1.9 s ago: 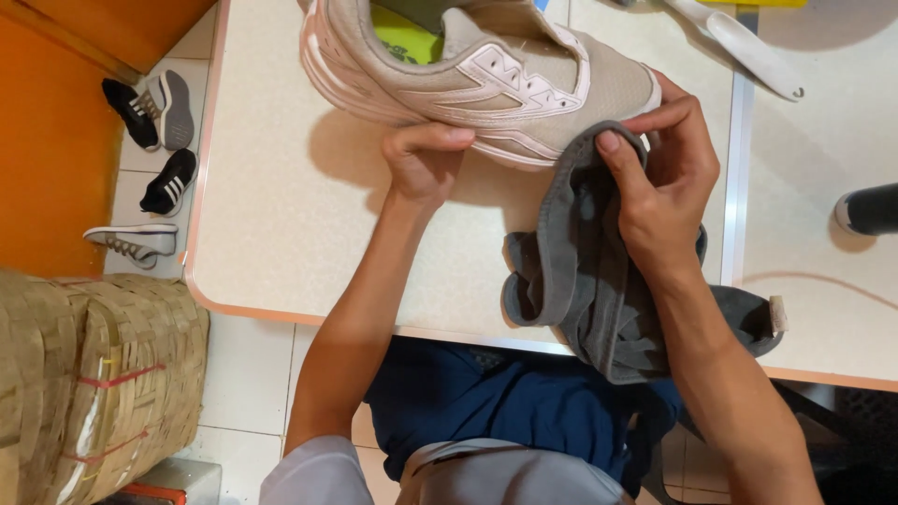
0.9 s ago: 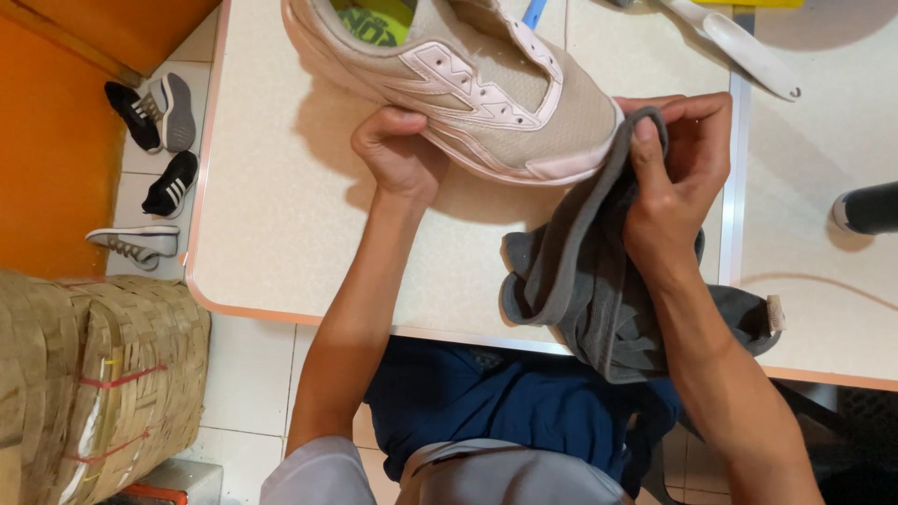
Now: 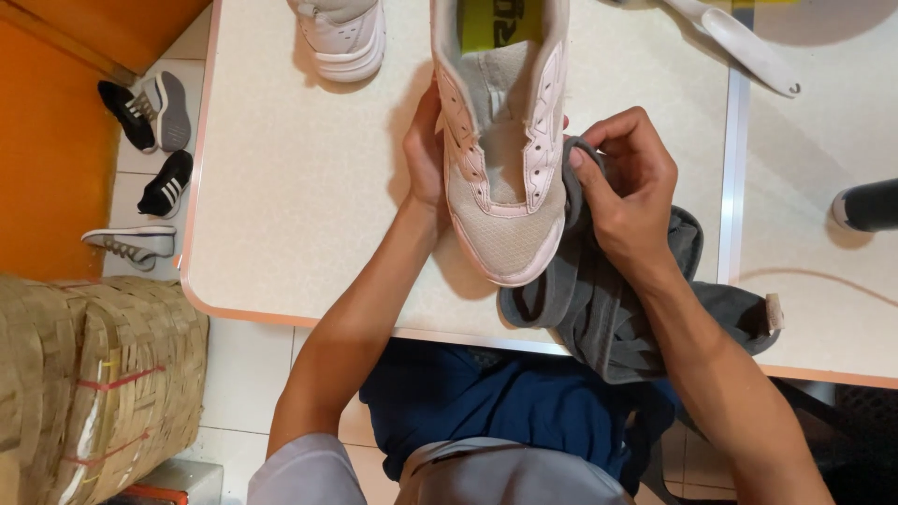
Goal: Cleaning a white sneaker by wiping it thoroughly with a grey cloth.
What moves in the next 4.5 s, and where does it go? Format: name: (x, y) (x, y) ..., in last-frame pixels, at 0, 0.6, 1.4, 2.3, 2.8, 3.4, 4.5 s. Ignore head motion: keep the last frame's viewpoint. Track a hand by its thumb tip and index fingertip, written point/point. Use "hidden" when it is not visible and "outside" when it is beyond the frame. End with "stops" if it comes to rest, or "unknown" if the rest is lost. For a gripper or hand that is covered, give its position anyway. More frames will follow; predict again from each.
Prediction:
white and beige laceless sneaker: (502, 126) (499, 129) (539, 171) (515, 187) (518, 203) (521, 210) (515, 194)
dark grey cloth: (606, 283) (609, 284) (611, 275) (609, 269) (609, 274) (612, 274) (616, 267)
left hand: (439, 80)/(481, 62) (465, 129)/(479, 118) (488, 126)/(508, 129) (513, 99)/(555, 151) (502, 107)/(535, 98) (533, 99)/(572, 108) (461, 153)/(496, 156)
right hand: (577, 145)/(588, 145) (567, 154)/(583, 156) (660, 123)/(666, 116) (612, 124)/(625, 121) (626, 122)/(642, 122) (648, 111)/(661, 111) (617, 113)/(629, 124)

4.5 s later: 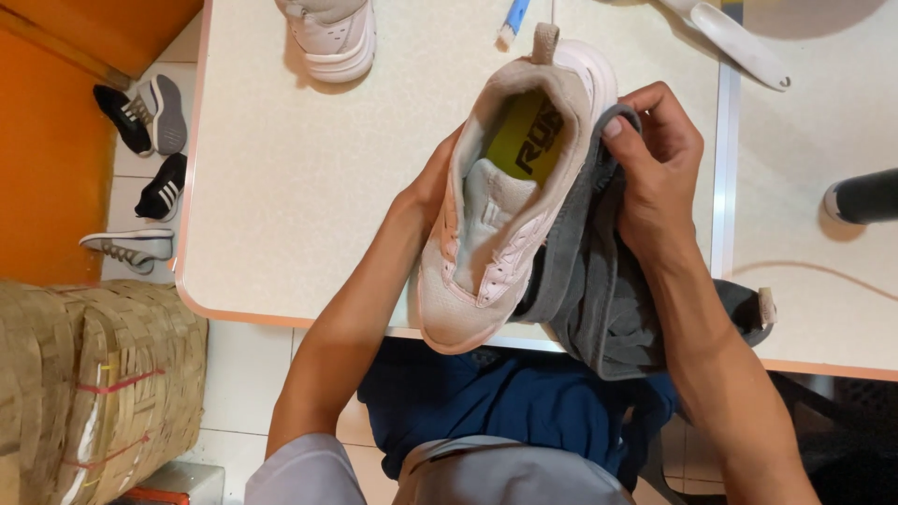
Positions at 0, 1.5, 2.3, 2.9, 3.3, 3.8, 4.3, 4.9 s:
white and beige laceless sneaker: (508, 196) (500, 202) (494, 215) (500, 224) (487, 238) (481, 244) (477, 258) (471, 236)
dark grey cloth: (606, 271) (596, 276) (601, 295) (599, 295) (599, 302) (603, 300) (602, 300) (602, 290)
left hand: (453, 157)/(489, 158) (514, 112)/(552, 99) (490, 133)/(546, 164) (504, 136)/(558, 144) (507, 166)/(552, 194) (521, 181)/(546, 167) (529, 212)/(539, 189) (519, 175)/(568, 162)
right hand: (605, 117)/(617, 128) (609, 124)/(626, 118) (614, 140)/(610, 121) (619, 130)/(613, 123) (609, 165)/(588, 129) (620, 179)/(584, 120) (606, 183)/(562, 142) (587, 146)/(556, 139)

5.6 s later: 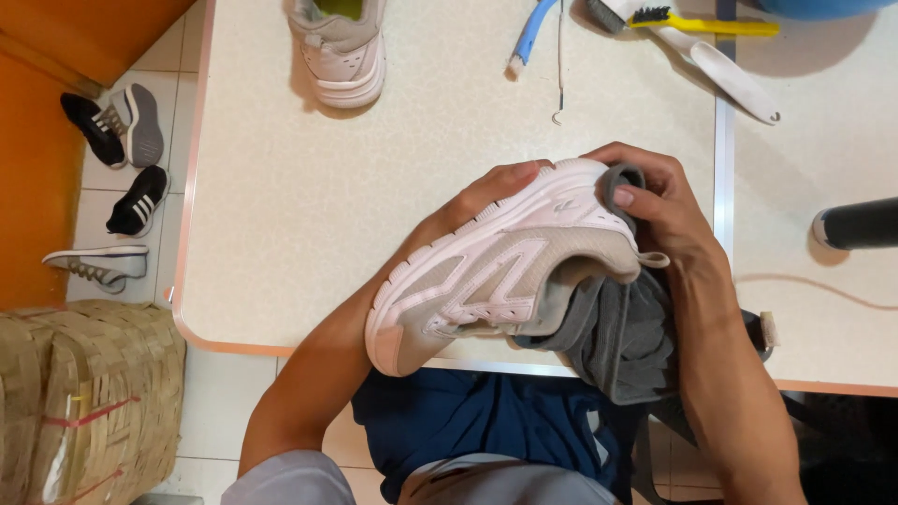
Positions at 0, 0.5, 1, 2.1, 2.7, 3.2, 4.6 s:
white and beige laceless sneaker: (500, 264) (502, 274) (499, 277) (499, 279) (499, 283) (498, 280) (487, 276)
left hand: (550, 168)/(597, 173) (547, 184)/(557, 196) (562, 201)/(573, 183) (565, 202)/(572, 183) (565, 203)/(571, 188) (566, 204)/(575, 190) (541, 185)/(575, 175)
right hand: (616, 197)/(578, 160) (605, 222)/(570, 182) (583, 219)/(562, 176) (587, 225)/(560, 182) (592, 223)/(565, 183) (585, 221)/(564, 178) (591, 210)/(576, 156)

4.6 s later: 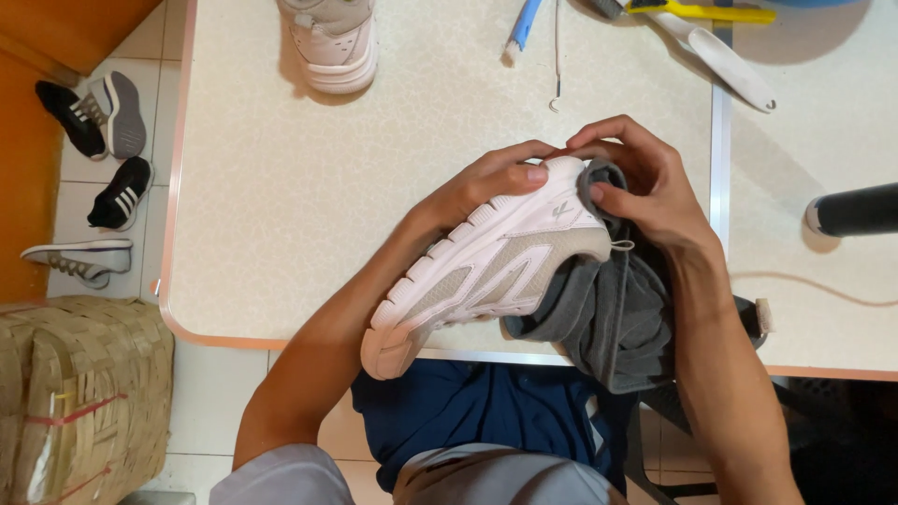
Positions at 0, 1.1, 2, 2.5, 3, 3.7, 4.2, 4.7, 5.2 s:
left hand: (542, 170)/(575, 161) (556, 188)/(579, 176) (561, 189)/(577, 175) (559, 188)/(581, 180) (561, 191)/(582, 180) (544, 179)/(579, 165) (535, 174)/(587, 165) (527, 168)/(582, 162) (515, 166)/(582, 148)
right hand: (590, 197)/(575, 141) (583, 216)/(577, 173) (573, 220)/(572, 181) (598, 207)/(575, 175) (596, 210)/(574, 174) (605, 190)/(573, 164) (595, 185)/(602, 162) (585, 196)/(596, 175) (588, 192)/(571, 142)

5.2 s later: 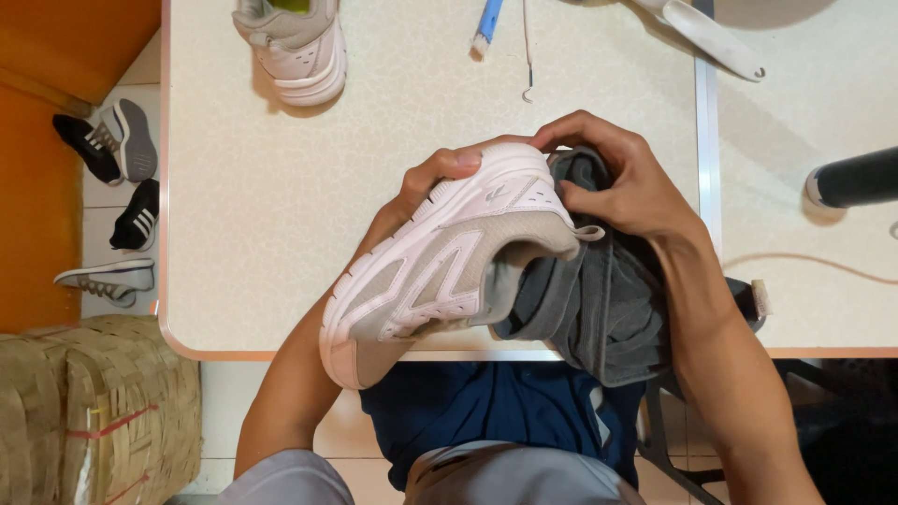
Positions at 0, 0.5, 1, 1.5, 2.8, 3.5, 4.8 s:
white and beige laceless sneaker: (446, 261) (453, 228) (460, 182) (469, 191) (479, 219) (480, 222) (474, 202)
dark grey cloth: (605, 292) (593, 283) (593, 285) (590, 277) (580, 294) (576, 299) (578, 281)
left hand: (476, 170)/(545, 144) (426, 114)/(446, 128) (378, 80)/(409, 100) (431, 87)/(452, 86) (492, 133)/(490, 94) (492, 137)/(494, 96) (456, 120)/(481, 89)
right hand: (558, 187)/(533, 139) (558, 138)/(565, 126) (577, 137)/(557, 154) (578, 143)/(584, 138) (519, 176)/(511, 184) (505, 201)/(508, 201) (593, 113)/(591, 117)

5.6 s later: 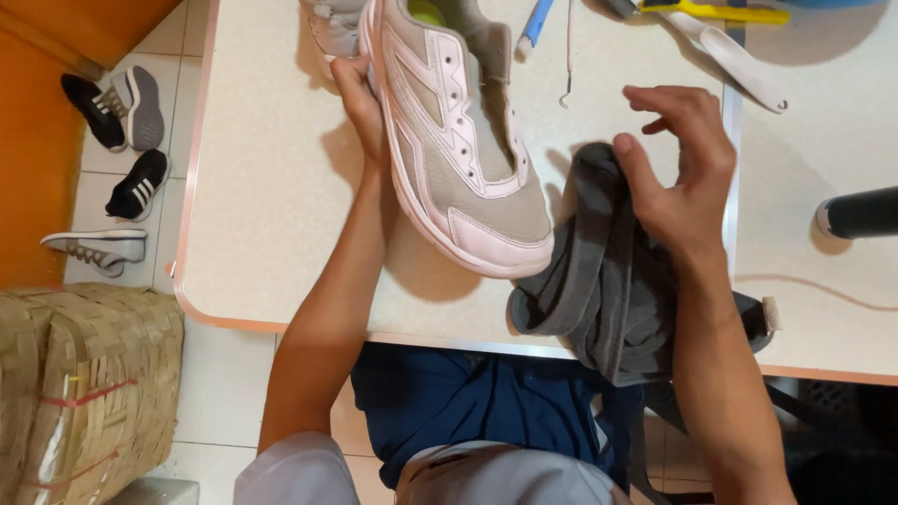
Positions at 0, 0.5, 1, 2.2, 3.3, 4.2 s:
white and beige laceless sneaker: (452, 133) (465, 131) (475, 128) (466, 118) (468, 188) (479, 254)
left hand: (367, 62)/(373, 88) (366, 67)/(378, 85) (370, 67)/(377, 95) (369, 67)/(366, 97) (435, 79)/(439, 97) (533, 170)/(563, 185)
right hand: (617, 143)/(625, 104) (546, 373)/(542, 349) (533, 371)/(537, 326) (540, 367)/(553, 333) (595, 226)/(639, 158) (602, 139)/(601, 129)

